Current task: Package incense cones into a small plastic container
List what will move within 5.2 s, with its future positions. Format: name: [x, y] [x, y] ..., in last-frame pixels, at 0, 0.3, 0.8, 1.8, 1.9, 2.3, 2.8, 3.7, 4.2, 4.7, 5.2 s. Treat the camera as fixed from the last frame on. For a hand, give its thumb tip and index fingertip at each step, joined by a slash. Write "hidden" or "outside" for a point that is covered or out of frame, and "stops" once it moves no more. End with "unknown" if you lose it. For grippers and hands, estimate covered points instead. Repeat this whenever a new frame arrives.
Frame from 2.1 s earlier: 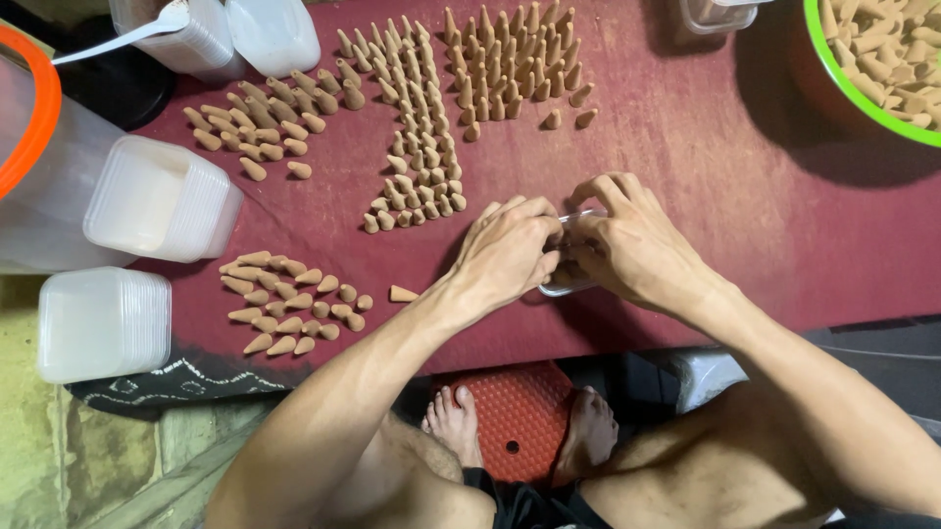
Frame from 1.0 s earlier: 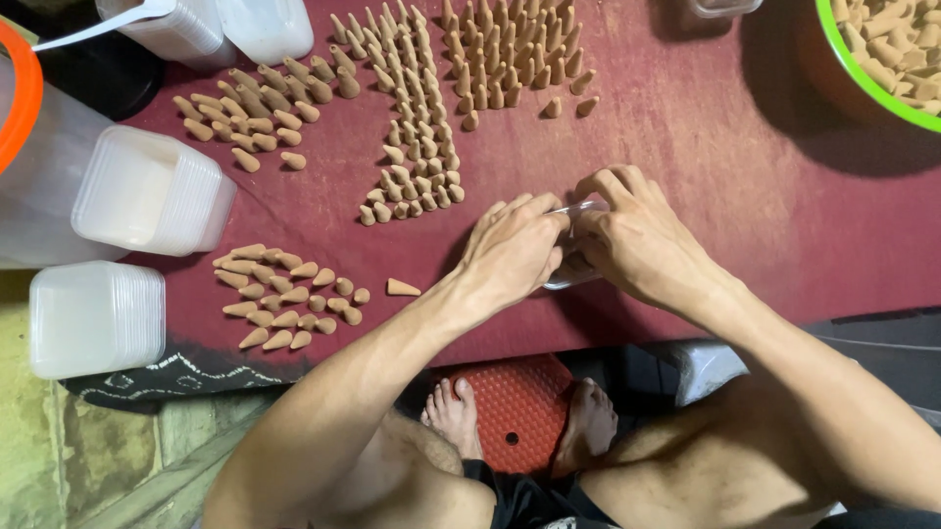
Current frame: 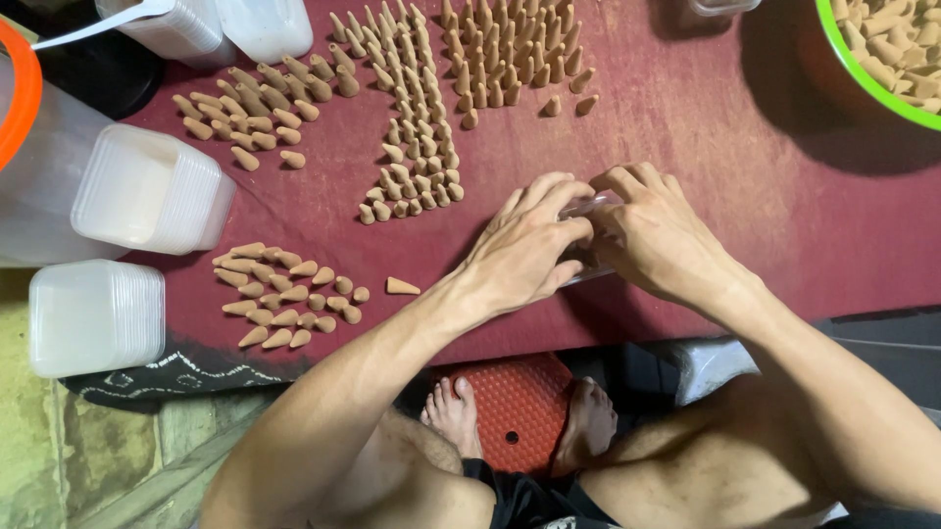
brown incense cone: [293, 159] [293, 159] [293, 159] [293, 159] [293, 159] [293, 159] [293, 159] hidden hidden hidden [448, 140]
left hand: [575, 269]/[583, 244] [581, 296]/[582, 260] [580, 299]/[591, 261] [577, 296]/[582, 266] [576, 295]/[575, 266] [575, 289]/[590, 239] [537, 204]/[541, 165] [296, 159]/[279, 144] [298, 163]/[302, 145] [308, 155]/[306, 142] [411, 282]/[419, 226]
right hand: [601, 251]/[606, 238] [614, 263]/[611, 254] [610, 268]/[606, 256] [612, 256]/[610, 251] [609, 257]/[611, 249] [615, 235]/[614, 220] [585, 170]/[580, 148] [351, 195]/[328, 144] [338, 204]/[301, 147] [340, 185]/[296, 137] [438, 155]/[425, 124]

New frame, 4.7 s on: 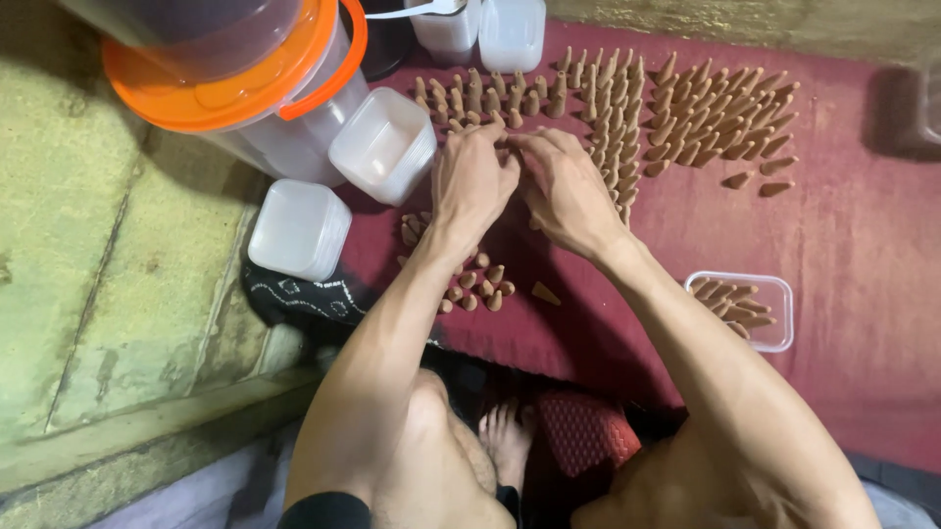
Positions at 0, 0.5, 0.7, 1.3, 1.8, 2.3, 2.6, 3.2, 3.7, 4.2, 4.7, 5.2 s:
small clear plastic container: [743, 310] [743, 310] [743, 310] [743, 310] [743, 310] [743, 310] [743, 310] [744, 314] [742, 315] [744, 313] [735, 314] [721, 311]
brown incense cone: [545, 292] [545, 292] [556, 310] [552, 295] stops
brown incense cone: hidden [657, 185] [655, 213] [651, 228] [650, 233] [670, 229] [732, 247] [784, 300] [780, 297] [772, 297] hidden hidden
left hand: [510, 158]/[510, 147] [572, 294]/[595, 249] [579, 313]/[577, 286] [552, 305]/[556, 297] [529, 308]/[532, 299] [539, 315]/[555, 282] [638, 315]/[651, 276] [705, 358]/[688, 297] [698, 362]/[688, 295] [692, 360]/[685, 317] [690, 324]/[688, 309] [691, 318]/[690, 298]
right hand: [529, 191]/[511, 142] [640, 193]/[644, 164] [641, 225]/[643, 197] [631, 242]/[631, 216] [634, 248]/[632, 219] [653, 247]/[653, 216] [714, 265]/[715, 244] [781, 306]/[776, 303] [769, 295]/[779, 300] [774, 295]/[769, 294] [736, 307]/[739, 299] [717, 317]/[707, 313]

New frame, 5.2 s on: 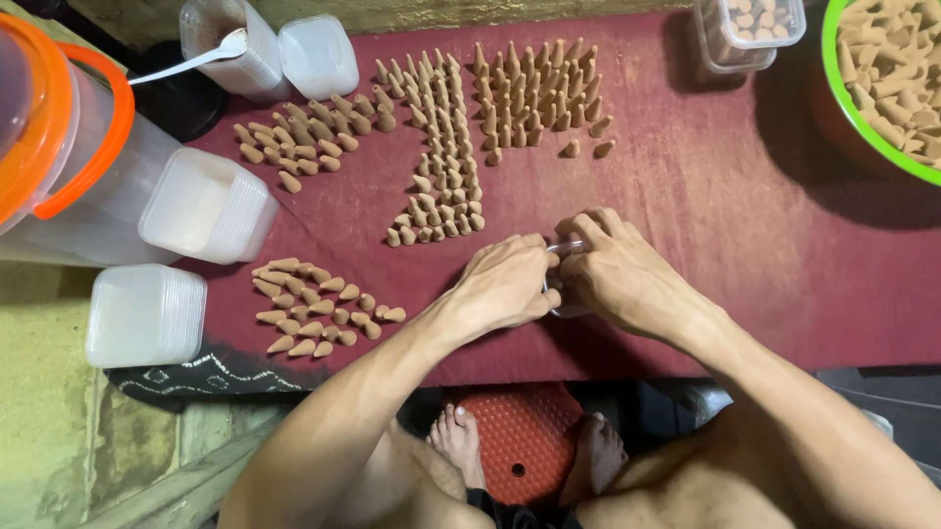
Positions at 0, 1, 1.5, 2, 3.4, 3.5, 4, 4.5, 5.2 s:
small clear plastic container: [573, 279] [566, 280] [576, 278] [585, 279] [585, 279] [585, 279] [585, 279] [615, 276] [616, 275]
brown incense cone: [331, 163] [331, 163] [331, 163] [331, 163] [412, 158] [420, 157] [566, 211] [669, 258] [650, 270]
left hand: [553, 292]/[554, 271] [551, 290]/[550, 283] [562, 285]/[558, 276] [508, 233]/[509, 244] [408, 156]/[400, 142] [416, 160]/[410, 143] [553, 213]/[558, 193] [627, 343]/[621, 269] [605, 324]/[626, 279]
right hand: [576, 284]/[570, 282] [579, 287]/[570, 285] [579, 283]/[562, 276] [540, 247]/[533, 233] [416, 186]/[404, 147] [431, 179]/[424, 153] [569, 224]/[567, 207] [666, 266]/[672, 257] [656, 287]/[645, 271]

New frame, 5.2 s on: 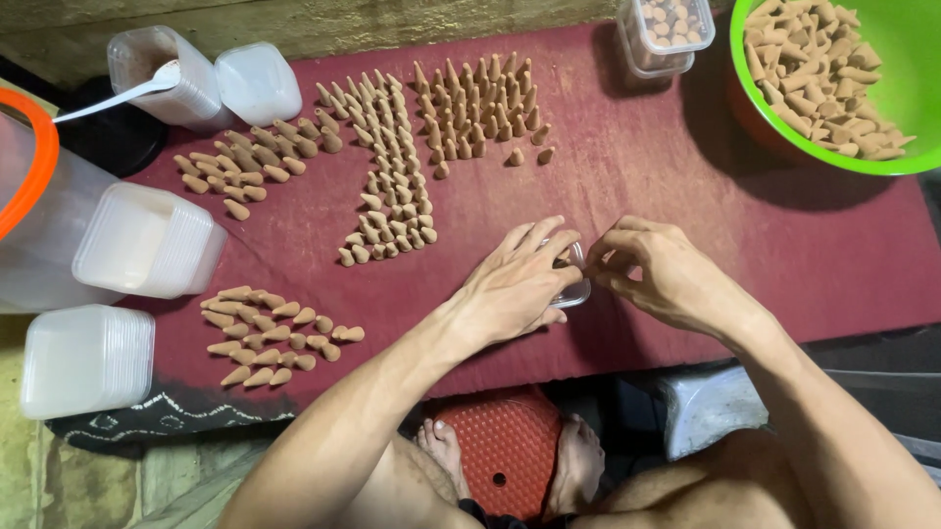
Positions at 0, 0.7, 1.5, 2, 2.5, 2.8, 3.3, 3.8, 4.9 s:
small clear plastic container: [563, 275] [558, 274] [555, 273] [556, 274] [556, 274] [554, 274] [553, 274] [554, 274] [539, 275]
brown incense cone: [591, 267] [566, 260] [561, 260] hidden hidden hidden hidden hidden hidden
left hand: [558, 323]/[574, 278] [557, 324]/[563, 266] [549, 322]/[562, 257] [545, 319]/[558, 262] [549, 320]/[558, 260] [548, 323]/[560, 259] [551, 319]/[563, 259] [548, 324]/[561, 259] [279, 215]/[262, 160]
right hand: [599, 283]/[588, 269] [574, 282]/[569, 272] [573, 285]/[572, 281] [582, 283]/[580, 282] [574, 280]/[576, 271] [591, 296]/[588, 287] [586, 301]/[585, 302] [602, 295]/[587, 305] [311, 165]/[293, 151]

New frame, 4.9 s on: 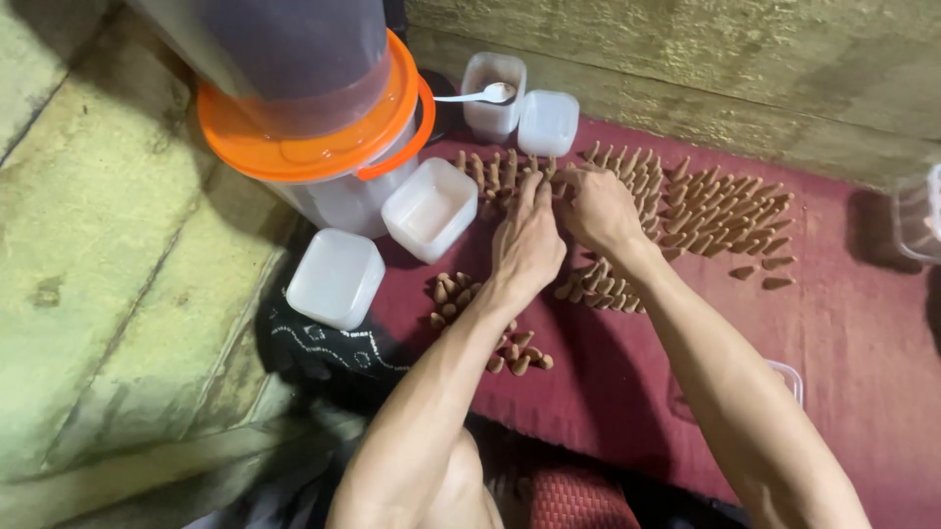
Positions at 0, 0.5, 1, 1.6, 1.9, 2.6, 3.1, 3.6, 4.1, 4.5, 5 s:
small clear plastic container: [765, 388] [765, 388] [765, 388] [765, 388] [765, 388] [765, 388] [765, 388] [755, 404] stops
brown incense cone: hidden hidden hidden [766, 274] [833, 316] [824, 364] [791, 373] [769, 377] hidden hidden hidden
left hand: [542, 234]/[546, 186] [559, 243]/[551, 209] [574, 236]/[577, 182] [773, 285]/[782, 261] [841, 327]/[856, 301] [820, 365]/[835, 356] [778, 373]/[793, 371] [756, 381]/[765, 381] [752, 381]/[758, 382] [748, 383]/[754, 384] [740, 383]/[743, 383]
right hand: [563, 202]/[552, 185] [560, 202]/[560, 193] [581, 211]/[581, 199] [785, 284]/[794, 272] [841, 324]/[856, 300] [810, 371]/[825, 349] [786, 385]/[794, 372] [772, 395]/[781, 387] [768, 398]/[777, 389] [781, 398]/[772, 397] [784, 405]/[768, 405]

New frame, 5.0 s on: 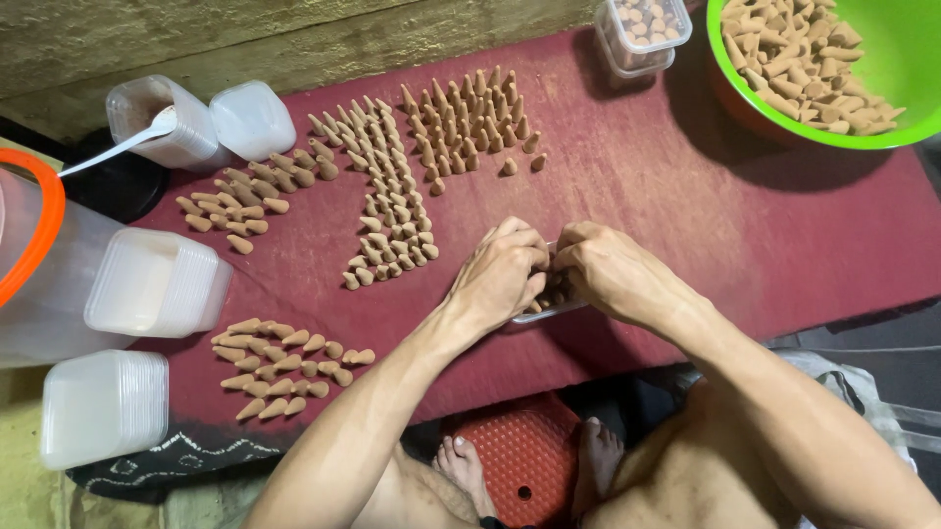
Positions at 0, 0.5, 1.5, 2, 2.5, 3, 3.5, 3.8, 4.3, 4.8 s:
left hand: [540, 274]/[545, 272] [544, 280]/[541, 275] [427, 256]/[428, 243] [369, 245]/[369, 224] [239, 225]/[208, 194] [265, 222]/[256, 196] [262, 215]/[263, 198] [262, 214]/[268, 201] [262, 213]/[267, 206] [273, 220]/[275, 210]
right hand: [574, 276]/[567, 281] [571, 275]/[572, 286] [434, 239]/[419, 214] [390, 232]/[376, 208] [287, 227]/[258, 174] [264, 232]/[264, 193] [263, 236]/[269, 201] [265, 230]/[264, 199] [260, 225]/[250, 200] [303, 233]/[287, 209]

